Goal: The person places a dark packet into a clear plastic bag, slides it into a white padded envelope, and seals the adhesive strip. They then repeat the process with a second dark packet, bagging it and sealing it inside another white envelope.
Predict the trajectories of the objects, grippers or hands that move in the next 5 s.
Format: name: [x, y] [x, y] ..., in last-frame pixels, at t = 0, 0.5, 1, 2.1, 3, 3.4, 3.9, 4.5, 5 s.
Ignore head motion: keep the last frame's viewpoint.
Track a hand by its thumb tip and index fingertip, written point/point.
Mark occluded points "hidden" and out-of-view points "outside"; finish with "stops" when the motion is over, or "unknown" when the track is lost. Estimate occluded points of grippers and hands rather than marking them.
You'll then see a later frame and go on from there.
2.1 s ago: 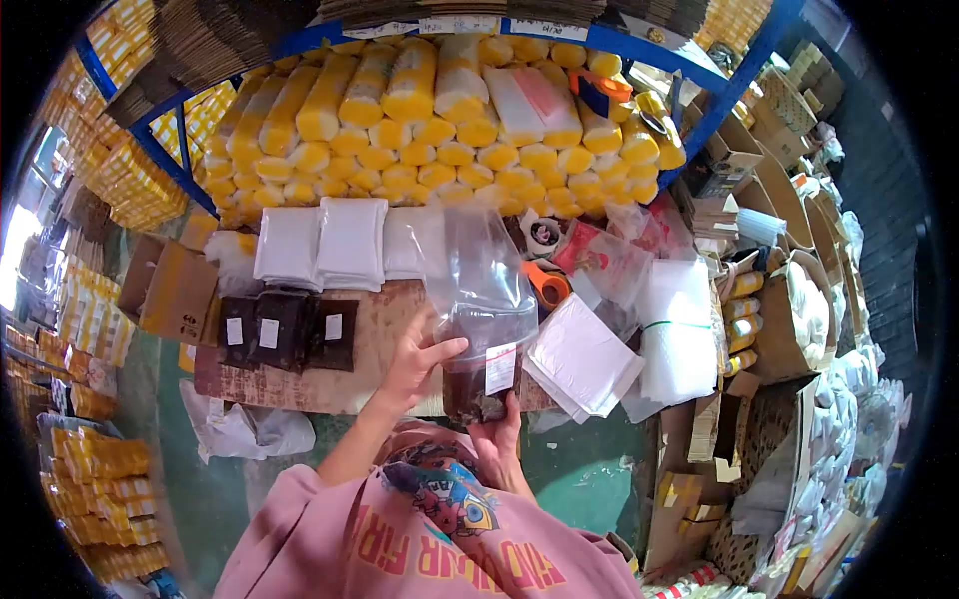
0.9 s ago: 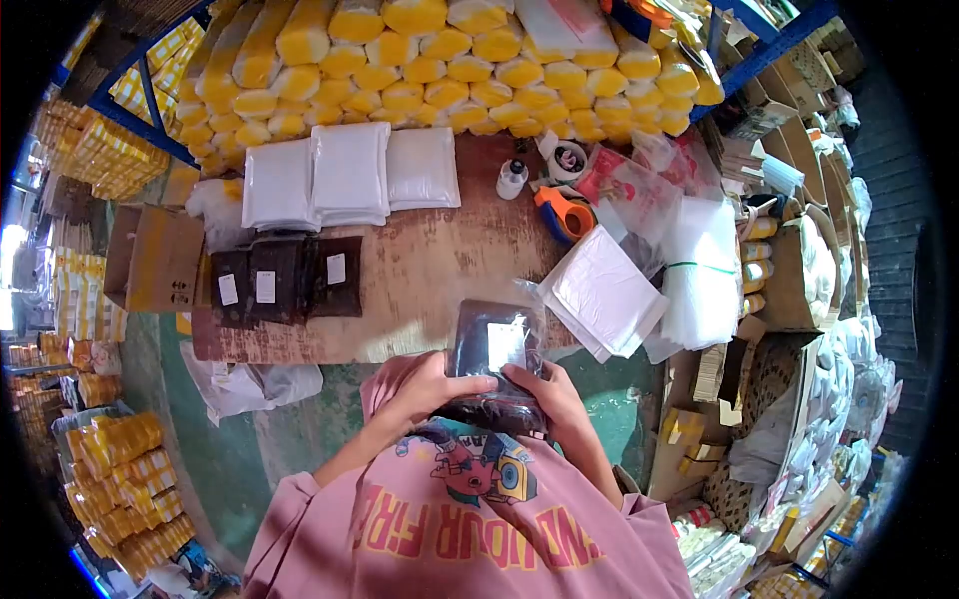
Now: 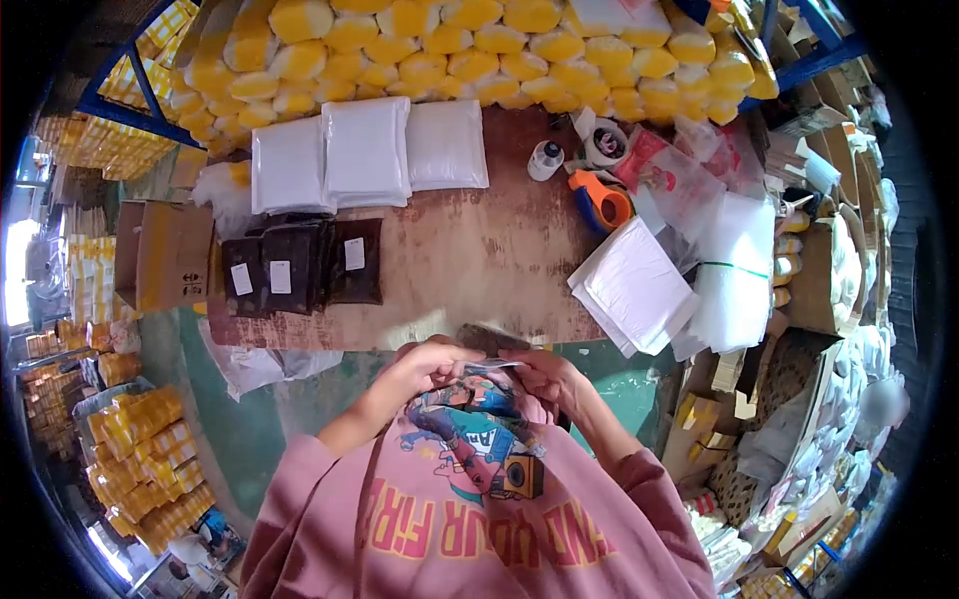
left hand: [479, 354]/[452, 362] [460, 350]/[456, 360] [440, 379]/[446, 358] [436, 343]/[432, 338] [454, 340]/[441, 315] [513, 346]/[510, 338] [514, 346]/[508, 344] [517, 347]/[507, 344] [511, 343]/[490, 342]
right hand: [507, 351]/[523, 364] [519, 356]/[514, 367] [531, 369]/[531, 374] [530, 345]/[528, 342] [522, 349]/[518, 348] [528, 346]/[521, 344] [525, 344]/[521, 347] [527, 343]/[521, 346] [520, 338]/[514, 335]

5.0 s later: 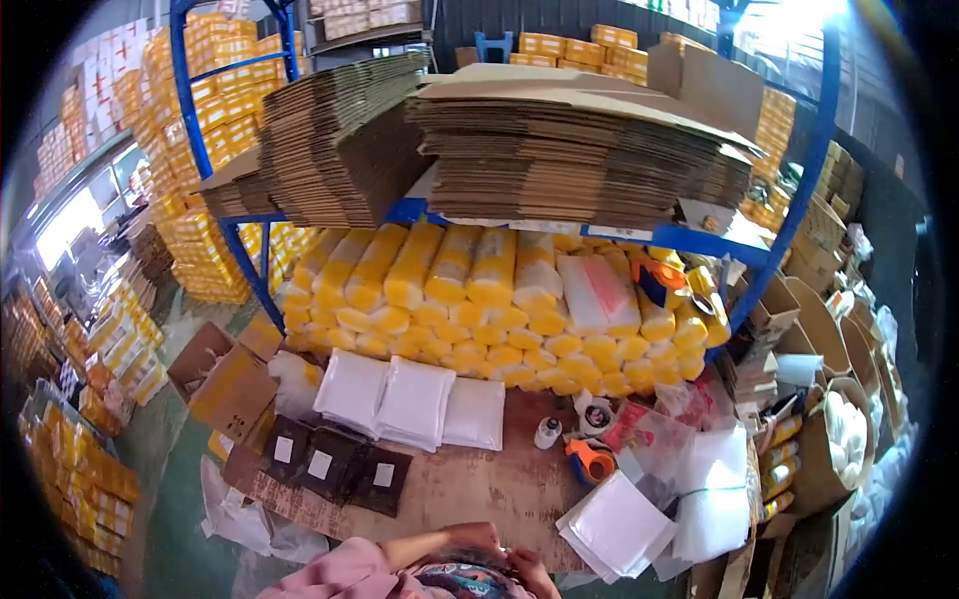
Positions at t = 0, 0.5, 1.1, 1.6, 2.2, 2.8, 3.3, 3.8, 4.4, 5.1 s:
left hand: [501, 555]/[484, 554] [494, 551]/[483, 554] [485, 549]/[483, 553] [474, 554]/[489, 554] [473, 554]/[480, 551] [487, 541]/[485, 538] [496, 540]/[491, 536] [464, 547]/[458, 544] [485, 554]/[476, 549] [484, 553]/[473, 546]
right hand: [510, 556]/[504, 555] [510, 553]/[509, 558] [513, 547]/[514, 553] [507, 554]/[500, 559] [503, 541]/[495, 546] [495, 533]/[488, 536] [494, 532]/[486, 536] [493, 536]/[486, 540] [504, 551]/[496, 554] [503, 554]/[495, 557]

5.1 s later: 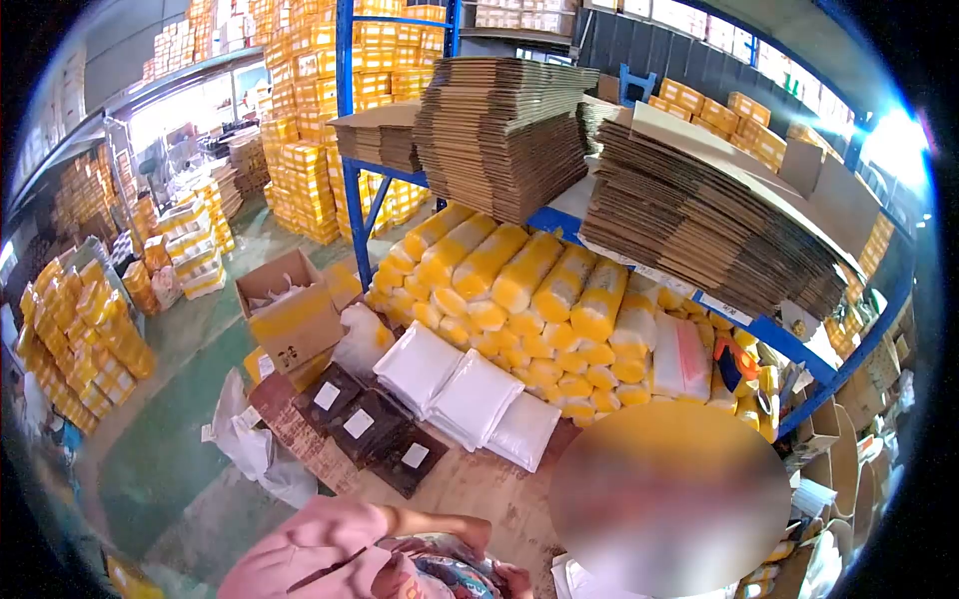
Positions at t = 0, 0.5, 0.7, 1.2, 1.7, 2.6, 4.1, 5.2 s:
dark packet with white label: hidden hidden hidden hidden hidden hidden [495, 557] outside
clear plastic zip bag: [472, 559] [475, 559] [467, 557] [481, 553] [482, 547] [480, 550] [493, 558] outside
left hand: [482, 562]/[474, 552] [461, 553]/[459, 550] [440, 545]/[441, 544] [367, 485]/[377, 474] [475, 540]/[477, 535] [478, 527]/[480, 529] [475, 562]/[481, 560] outside
right hand: [497, 570]/[487, 569] [495, 575]/[487, 576] [493, 576]/[484, 574] [498, 571]/[490, 577] [485, 569]/[485, 574] [485, 544]/[483, 544] [476, 575]/[495, 564] outside

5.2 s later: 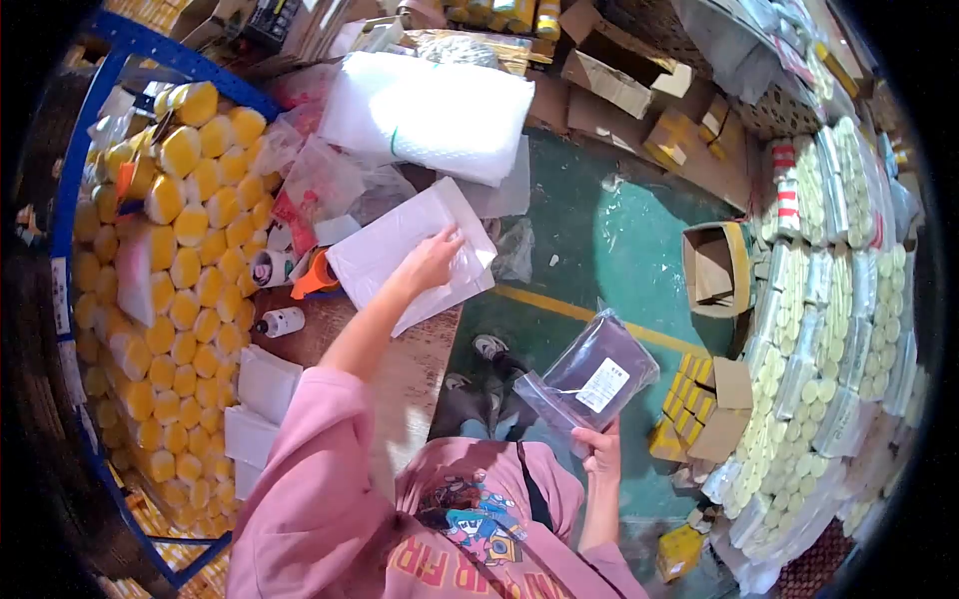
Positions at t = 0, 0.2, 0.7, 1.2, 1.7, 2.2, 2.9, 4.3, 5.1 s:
dark packet with white label: [598, 377] [595, 379] [550, 386] [447, 383] [456, 364] [414, 364] [308, 474] [266, 513] [272, 510]
clear plastic zip bag: [592, 382] [589, 383] [545, 390] [447, 392] [458, 372] [417, 370] [302, 470] [262, 509] [268, 507]
white padded envelope: [408, 255] [411, 249] [366, 408] [402, 423] [404, 427] [400, 438] [364, 491] [352, 522] [349, 507]
left hand: [445, 267]/[460, 238] [425, 265]/[429, 256] [394, 433]/[373, 417] [444, 430]/[437, 421] [448, 426]/[444, 420] [414, 417]/[371, 398] [356, 520]/[326, 486] [294, 545]/[264, 512] [292, 540]/[277, 509]
right hand: [575, 432]/[595, 396] [574, 437]/[594, 397] [540, 447]/[554, 396] [462, 436]/[467, 384] [465, 403]/[469, 369] [436, 404]/[435, 361] [364, 516]/[312, 461] [301, 540]/[268, 513] [308, 514]/[284, 500]

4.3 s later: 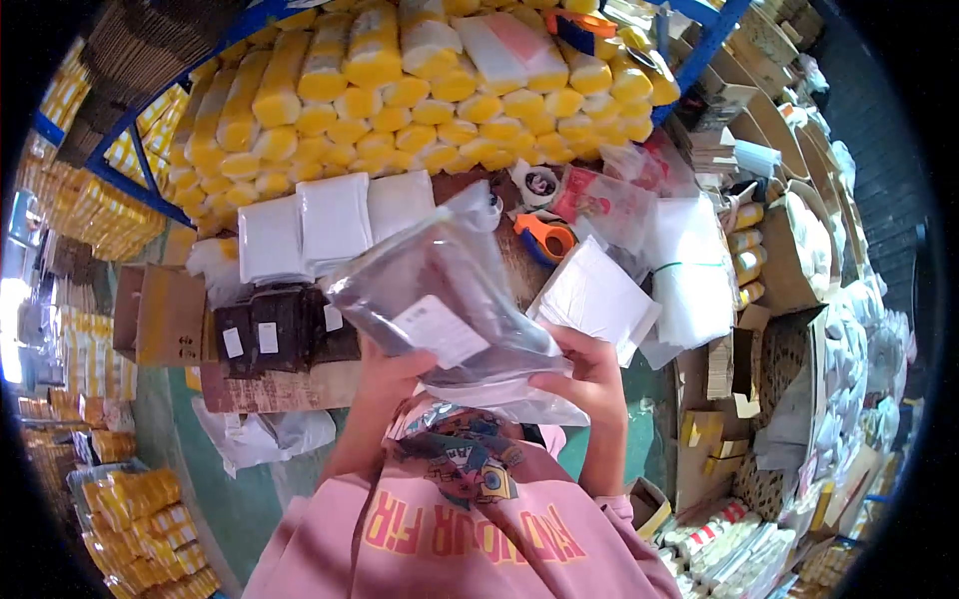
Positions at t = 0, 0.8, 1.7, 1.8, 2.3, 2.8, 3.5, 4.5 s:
dark packet with white label: [437, 307] [419, 306] [451, 344] [439, 339] [407, 329] [450, 361] [453, 443] [432, 375]
clear plastic zip bag: [441, 299] [421, 299] [455, 341] [443, 335] [410, 324] [452, 362] [456, 445] [437, 374]
white padded envelope: [506, 401] [504, 389] [536, 377] [535, 387] [492, 375] [484, 381] [475, 387] [462, 370]
left hand: [430, 360]/[412, 296] [407, 347]/[403, 305] [441, 380]/[422, 324] [431, 377]/[418, 324] [408, 370]/[377, 305] [445, 402]/[430, 352] [429, 456]/[433, 412] [398, 370]/[403, 358]
right hand: [532, 381]/[531, 332] [545, 369]/[538, 340] [533, 373]/[532, 370] [533, 371]/[530, 371] [530, 333]/[528, 333] [518, 341]/[507, 335] [509, 399]/[503, 408] [508, 352]/[509, 367]

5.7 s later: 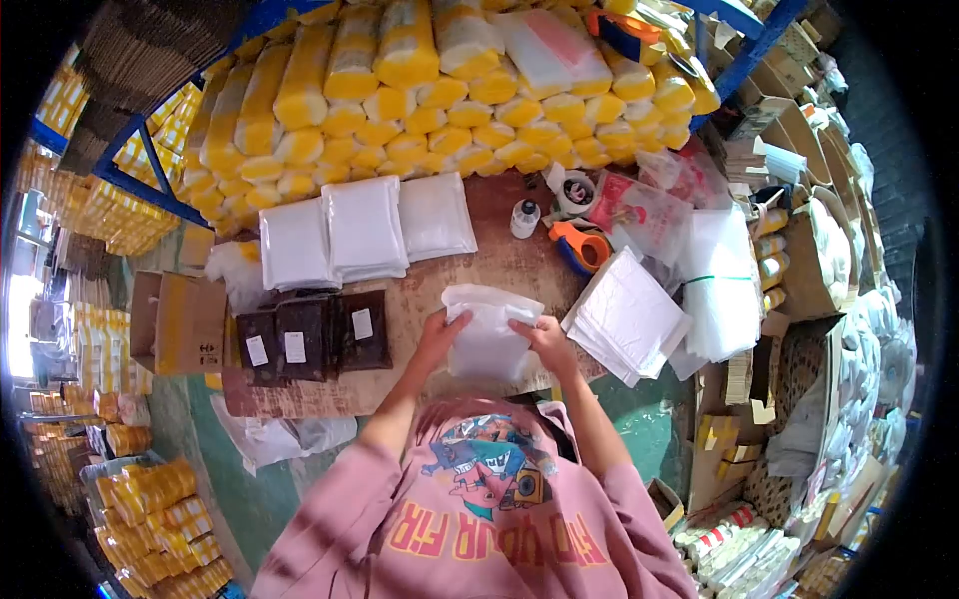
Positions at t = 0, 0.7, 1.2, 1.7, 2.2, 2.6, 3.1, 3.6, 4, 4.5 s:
white padded envelope: [489, 332] [477, 317] [484, 325] stops
white adhesive backing strip: hidden hidden [481, 380] [483, 378] [476, 376] [419, 396] [238, 399] [95, 378] [155, 315] hidden
left hand: [469, 317]/[472, 316] [492, 354]/[504, 354] [452, 385]/[450, 374] [473, 378]/[466, 372] [514, 376]/[506, 377] [382, 433]/[384, 431] outside [119, 392]/[115, 386] [152, 329]/[154, 322] [390, 346]/[387, 335]
right hand: [512, 326]/[510, 331] [539, 428]/[534, 424] [512, 372]/[519, 372] [518, 368]/[515, 370] [518, 369]/[514, 372] [519, 368]/[518, 371] [524, 364]/[521, 369] [544, 412]/[540, 414] [503, 478]/[500, 478] [520, 412]/[522, 412]

